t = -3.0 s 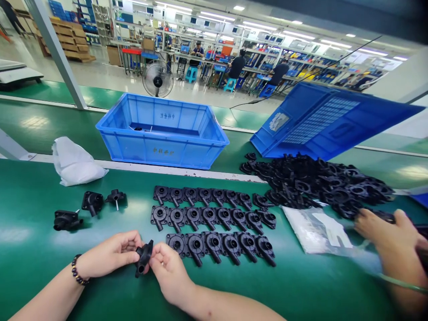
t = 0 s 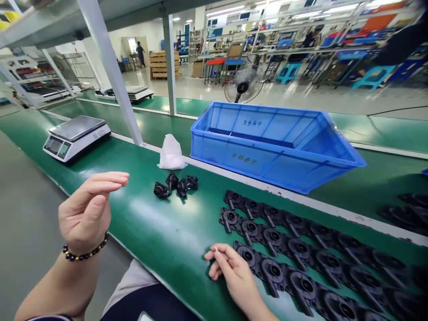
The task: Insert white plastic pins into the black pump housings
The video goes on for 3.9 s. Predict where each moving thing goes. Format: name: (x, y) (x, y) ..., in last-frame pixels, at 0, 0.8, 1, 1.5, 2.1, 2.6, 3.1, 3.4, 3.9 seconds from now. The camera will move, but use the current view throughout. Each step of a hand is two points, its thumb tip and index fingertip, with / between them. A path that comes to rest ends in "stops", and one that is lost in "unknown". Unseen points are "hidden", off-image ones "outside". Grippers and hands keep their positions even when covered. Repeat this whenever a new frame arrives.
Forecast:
black pump housing: (231, 219) (231, 219) (220, 219) (205, 221) (206, 223) (209, 228) (211, 230) stops
white plastic pin: (215, 251) (211, 246) (215, 245) (226, 241) (218, 241) (223, 235) (219, 237) (219, 237) (217, 240)
left hand: (103, 197)/(117, 188) (225, 217)/(241, 210) (219, 217)/(227, 216) (209, 223)/(207, 219) (209, 217)/(216, 222) (215, 223)/(219, 230) (216, 222)/(217, 230) (215, 223)/(212, 228) (215, 226)/(213, 231)
right hand: (217, 250)/(212, 251) (214, 251)/(208, 253) (217, 247)/(211, 251) (227, 239)/(222, 242) (224, 240)/(221, 250) (230, 238)/(221, 244) (221, 239)/(215, 243) (222, 238)/(211, 243) (220, 242)/(210, 245)

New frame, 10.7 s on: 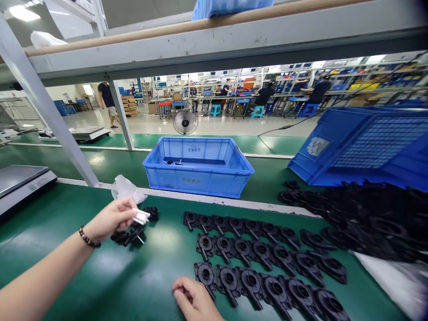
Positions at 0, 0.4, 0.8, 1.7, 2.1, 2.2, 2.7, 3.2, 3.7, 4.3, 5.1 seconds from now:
bunch of white plastic pins: (141, 217) (193, 289) (192, 277) (189, 272) (183, 293) (182, 294) (171, 266) (176, 285) (179, 279) (178, 288) (184, 307)
left hand: (140, 212)/(133, 215) (189, 280)/(182, 283) (191, 286)/(187, 292) (188, 295)/(189, 256) (190, 297)/(204, 296) (189, 297)/(203, 305) (176, 255)/(179, 269) (187, 282)/(192, 283) (187, 279)/(190, 281) (188, 288)/(192, 302) (192, 312)/(205, 320)
right hand: (175, 293)/(172, 291) (182, 302)/(186, 256) (187, 272)/(176, 278) (184, 273)/(179, 284) (174, 294)/outside (173, 295)/outside (172, 298)/(172, 300) (174, 311)/(181, 261) (175, 305)/(177, 261) (181, 298)/(178, 271) (179, 315)/(175, 303)

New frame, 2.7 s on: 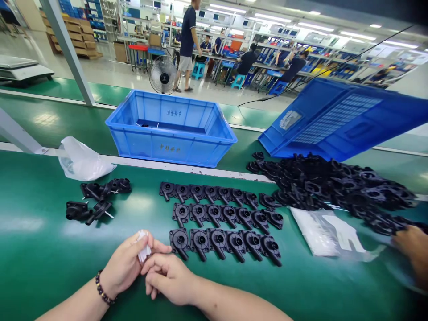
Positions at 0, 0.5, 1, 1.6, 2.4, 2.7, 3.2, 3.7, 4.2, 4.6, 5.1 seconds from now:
bunch of white plastic pins: (144, 247) (149, 263) (152, 256) (151, 266) (158, 283) (159, 283) (158, 270) (148, 253) (154, 271) (157, 274) (157, 274)
left hand: (149, 234)/(153, 248) (161, 259)/(166, 257) (161, 254)/(164, 255) (162, 264)/(166, 275) (166, 284)/(178, 289) (166, 287)/(179, 293) (169, 272)/(169, 286) (157, 253)/(160, 251) (162, 268)/(168, 280) (165, 273)/(170, 284) (165, 272)/(170, 284)
right hand: (145, 276)/(145, 276) (147, 284)/(155, 240) (148, 280)/(150, 240) (155, 275)/(152, 250) (152, 294)/(147, 284) (157, 294)/(150, 288) (167, 278)/(163, 275) (163, 270)/(153, 266) (161, 279)/(156, 261) (161, 279)/(157, 271) (160, 277)/(160, 273)

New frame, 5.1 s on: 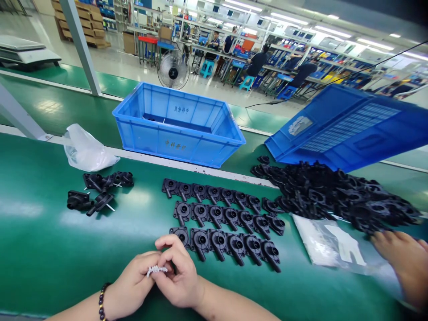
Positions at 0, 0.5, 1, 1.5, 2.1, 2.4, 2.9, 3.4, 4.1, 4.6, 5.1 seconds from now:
bunch of white plastic pins: (156, 270) (154, 263) (147, 245) (150, 264) (155, 272) (157, 275) (157, 277) (157, 275) (155, 271) (149, 250) (144, 244)
left hand: (165, 269)/(168, 281) (167, 265)/(165, 277) (155, 250)/(158, 254) (157, 262)/(163, 274) (160, 271)/(164, 281) (162, 274)/(169, 281) (164, 274)/(163, 286) (163, 272)/(166, 284) (163, 270)/(166, 282) (160, 252)/(164, 253) (154, 245)/(154, 253)
right hand: (159, 273)/(160, 269) (168, 272)/(164, 269) (163, 266)/(152, 266) (157, 281)/(157, 253) (159, 278)/(155, 266) (159, 279)/(155, 270) (161, 280)/(157, 275) (161, 278)/(156, 273) (166, 276)/(157, 275) (166, 263)/(154, 262) (149, 273)/(152, 243)

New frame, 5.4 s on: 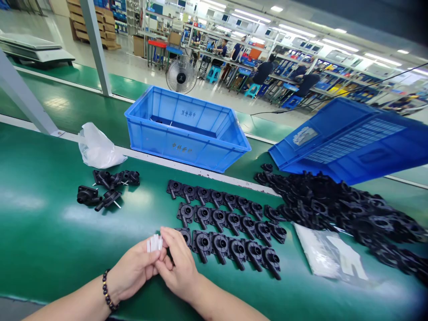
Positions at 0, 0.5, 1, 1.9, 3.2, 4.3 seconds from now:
bunch of white plastic pins: (154, 243) (155, 249) (154, 251) (156, 271) (162, 275) (154, 248)
left hand: (163, 250)/(164, 254) (164, 254)/(166, 259) (164, 255)/(166, 269) (165, 270)/(168, 283) (176, 279)/(168, 295) (163, 251)/(165, 257)
right hand: (160, 258)/(162, 232) (153, 273)/(162, 231) (151, 270)/(156, 239) (156, 273)/(154, 247) (169, 280)/(166, 274) (155, 270)/(162, 232)

